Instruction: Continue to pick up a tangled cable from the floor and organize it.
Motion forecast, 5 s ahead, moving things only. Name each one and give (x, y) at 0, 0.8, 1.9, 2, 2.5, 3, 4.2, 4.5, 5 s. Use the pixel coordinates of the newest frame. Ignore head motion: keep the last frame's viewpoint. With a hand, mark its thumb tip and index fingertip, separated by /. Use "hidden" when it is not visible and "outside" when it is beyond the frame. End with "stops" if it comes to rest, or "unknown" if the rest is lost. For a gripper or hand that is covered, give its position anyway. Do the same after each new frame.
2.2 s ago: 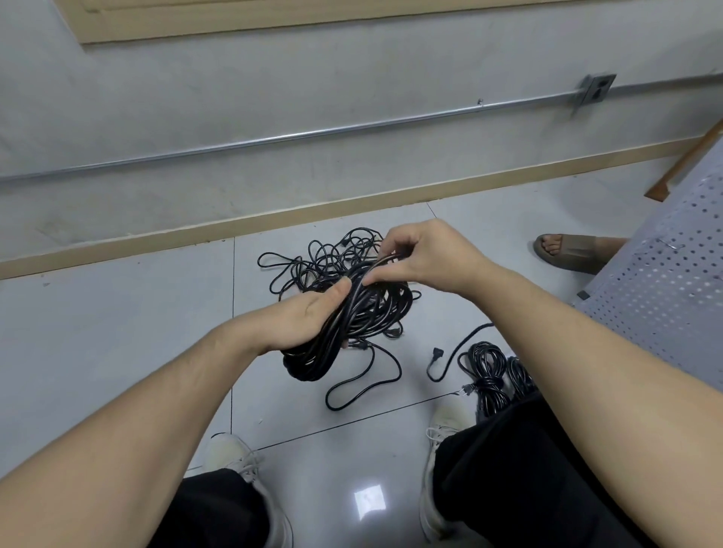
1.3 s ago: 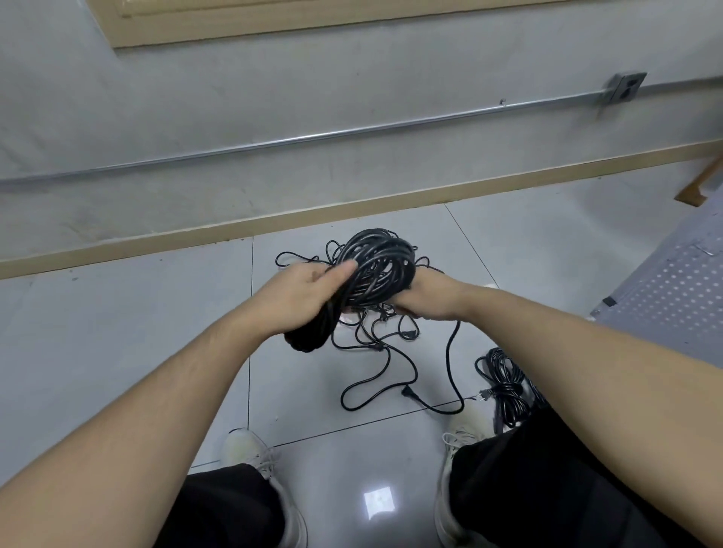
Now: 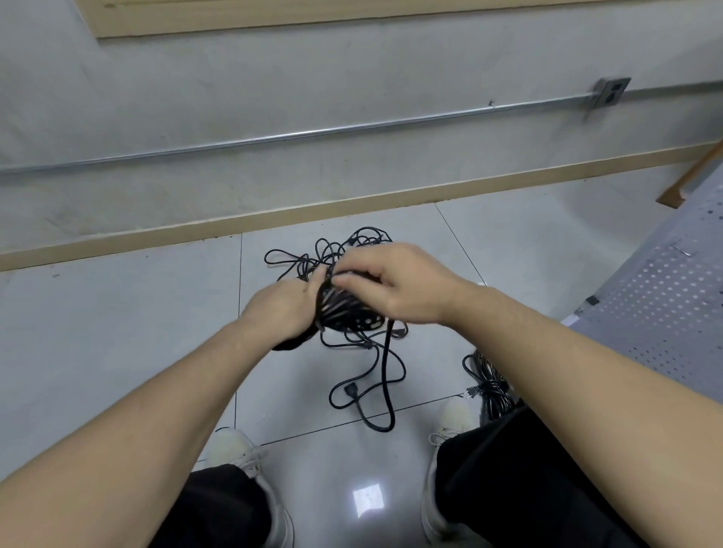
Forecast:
coiled black power cable: (339, 307) (345, 281) (380, 346) (377, 336) (335, 282) (333, 296) (338, 281) (318, 284) (315, 292)
left hand: (324, 271)/(313, 315) (310, 262)/(326, 247) (395, 324)/(339, 340) (388, 329)/(357, 338) (332, 254)/(339, 252) (337, 282)/(318, 300) (322, 255)/(347, 267) (298, 255)/(320, 274) (322, 271)/(322, 277)
right hand: (335, 275)/(328, 283) (366, 300)/(372, 323) (350, 303)/(377, 280) (357, 293)/(384, 278) (364, 308)/(364, 317) (353, 305)/(358, 305) (398, 297)/(377, 285) (387, 286)/(364, 273) (359, 287)/(351, 278)

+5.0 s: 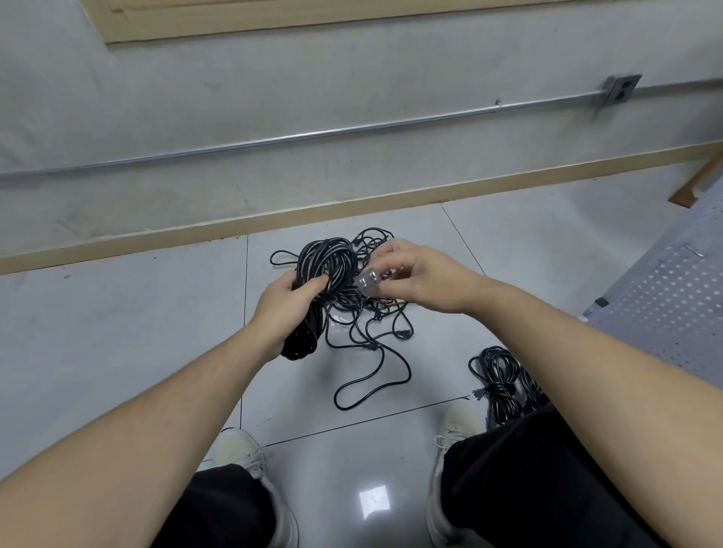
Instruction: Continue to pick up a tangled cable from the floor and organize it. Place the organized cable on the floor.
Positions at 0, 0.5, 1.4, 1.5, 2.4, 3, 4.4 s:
coiled black power cable: (319, 294) (337, 292) (343, 295) (343, 294) (349, 310) (348, 312) (404, 295)
left hand: (326, 273)/(326, 279) (348, 280)/(347, 282) (355, 280)/(357, 281) (355, 281)/(355, 279) (374, 287)/(372, 284) (372, 296)/(369, 280) (422, 310)/(371, 319)
right hand: (363, 289)/(355, 279) (379, 242)/(380, 253) (369, 270)/(378, 286) (369, 270)/(376, 286) (368, 270)/(370, 259) (373, 281)/(365, 269) (415, 253)/(417, 256)

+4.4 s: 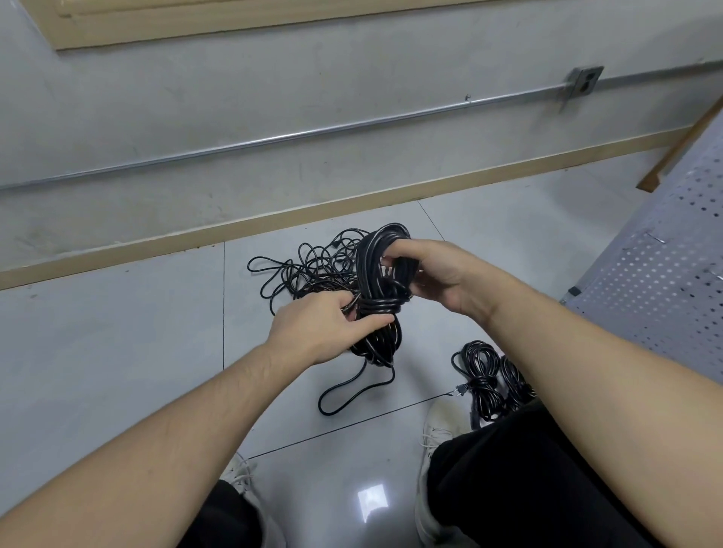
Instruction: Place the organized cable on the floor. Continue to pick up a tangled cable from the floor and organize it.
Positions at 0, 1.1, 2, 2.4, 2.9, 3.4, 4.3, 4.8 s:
coiled black power cable: (381, 296) (481, 370) (449, 390) (456, 375) stops
tangled black power cable: hidden (346, 289) (346, 289) (343, 308) (343, 320) (340, 290) (292, 284) (259, 287)
left hand: (390, 313)/(341, 325) (503, 357)/(493, 366) (430, 354)/(431, 355) (354, 358)/(357, 353) (344, 349)/(344, 355) (330, 266)/(330, 277) (271, 268)/(283, 289) (201, 277)/(204, 297)
right hand: (381, 256)/(383, 258) (495, 357)/(495, 339) (435, 356)/(433, 349) (390, 368)/(389, 365) (376, 360)/(373, 356) (345, 315)/(346, 321) (273, 279)/(288, 292) (284, 293)/(293, 309)

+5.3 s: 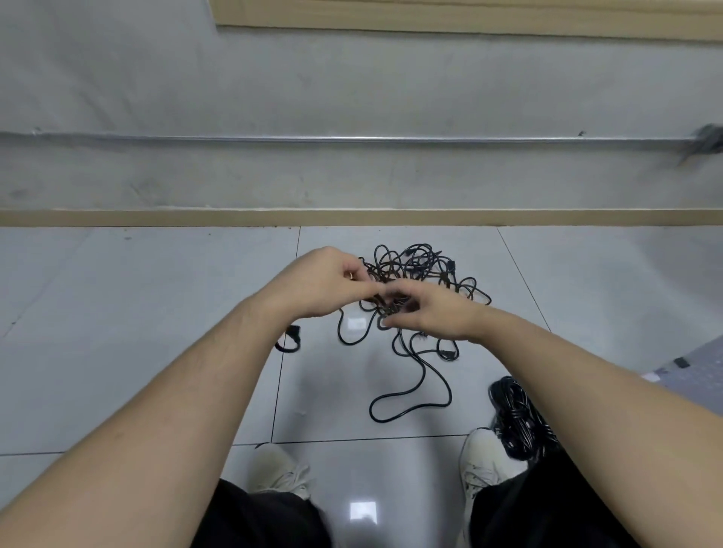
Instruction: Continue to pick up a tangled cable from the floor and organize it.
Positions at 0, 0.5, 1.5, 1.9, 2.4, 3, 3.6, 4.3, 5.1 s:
tangled black power cable: (378, 296) (386, 288) (373, 308) (379, 295) (393, 314) (399, 301) (399, 284) (390, 321) (402, 321)
left hand: (386, 281)/(365, 295) (384, 307)/(355, 309) (352, 275)/(375, 284) (340, 284)/(319, 301) (386, 318)/(391, 325) (387, 288)/(368, 314) (370, 275)/(367, 305) (340, 289)/(321, 305) (380, 272)/(342, 292)
right hand: (383, 322)/(373, 293) (403, 308)/(405, 297) (402, 302)/(392, 300) (404, 322)/(427, 332) (386, 322)/(404, 337) (416, 304)/(428, 318) (423, 295)/(439, 320) (430, 335)/(460, 336) (435, 346)/(474, 350)

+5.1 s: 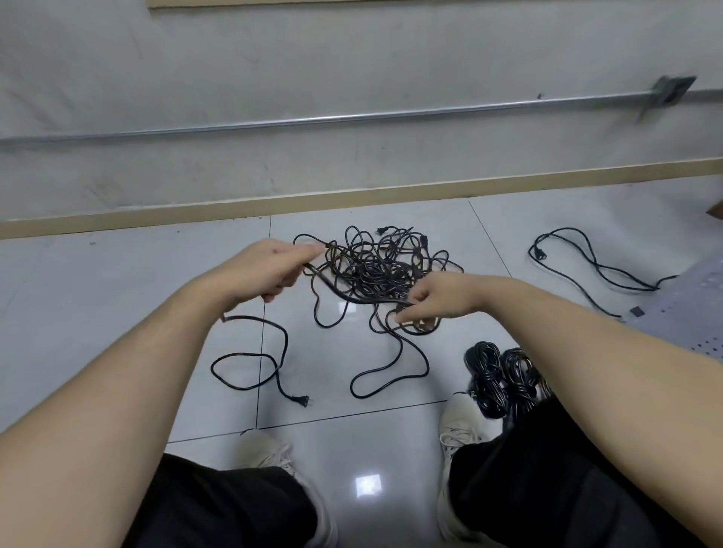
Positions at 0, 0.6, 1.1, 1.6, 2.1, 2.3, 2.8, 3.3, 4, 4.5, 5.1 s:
tangled black power cable: (352, 296) (369, 266) (355, 267) (363, 270) (356, 280) (372, 287) (345, 283) (367, 246) (380, 273) (359, 270) (347, 245)
left hand: (324, 249)/(288, 273) (353, 242)/(317, 271) (333, 249)/(333, 276) (341, 242)/(291, 263) (365, 294)/(365, 292) (376, 261)/(337, 286) (322, 259)/(320, 282) (300, 210)/(306, 232) (364, 242)/(338, 273) (355, 252)/(360, 283) (293, 235)/(293, 260)
right hand: (391, 318)/(428, 318) (379, 298)/(402, 307) (379, 269)/(390, 293) (388, 309)/(415, 316) (363, 278)/(372, 293) (373, 297)/(404, 307) (384, 250)/(380, 251) (394, 285)/(421, 300) (376, 292)/(409, 290) (367, 259)/(378, 281) (390, 264)/(426, 279)

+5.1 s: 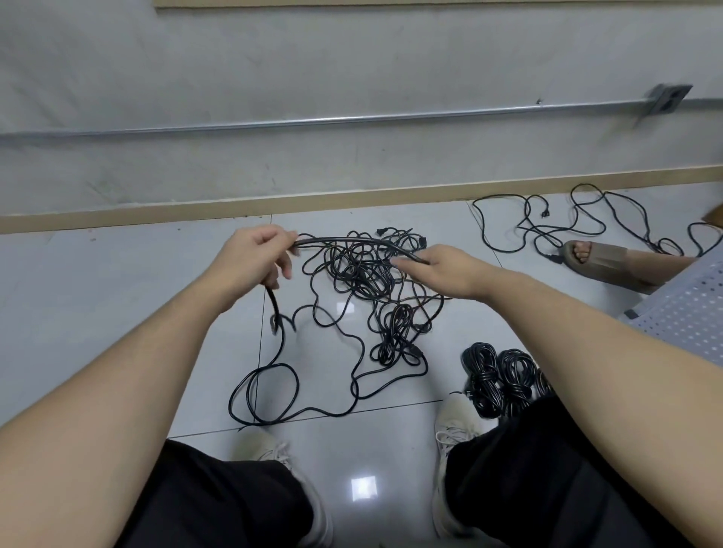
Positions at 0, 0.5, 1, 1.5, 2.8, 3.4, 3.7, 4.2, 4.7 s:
tangled black power cable: (348, 243) (367, 261) (352, 263) (359, 264) (362, 259) (345, 281) (378, 272) (343, 271) (380, 237)
left hand: (295, 232)/(295, 257) (359, 240)/(304, 264) (331, 253)/(335, 270) (326, 225)/(294, 250) (369, 261)/(356, 278) (297, 209)/(276, 234) (334, 210)/(341, 235) (291, 230)/(302, 246) (324, 213)/(319, 239)
right hand: (389, 262)/(425, 278) (382, 298)/(407, 311) (373, 264)/(402, 281) (393, 303)/(425, 297) (369, 254)/(382, 274) (408, 268)/(413, 277) (360, 302)/(363, 307) (389, 249)/(403, 268) (408, 301)/(429, 310)

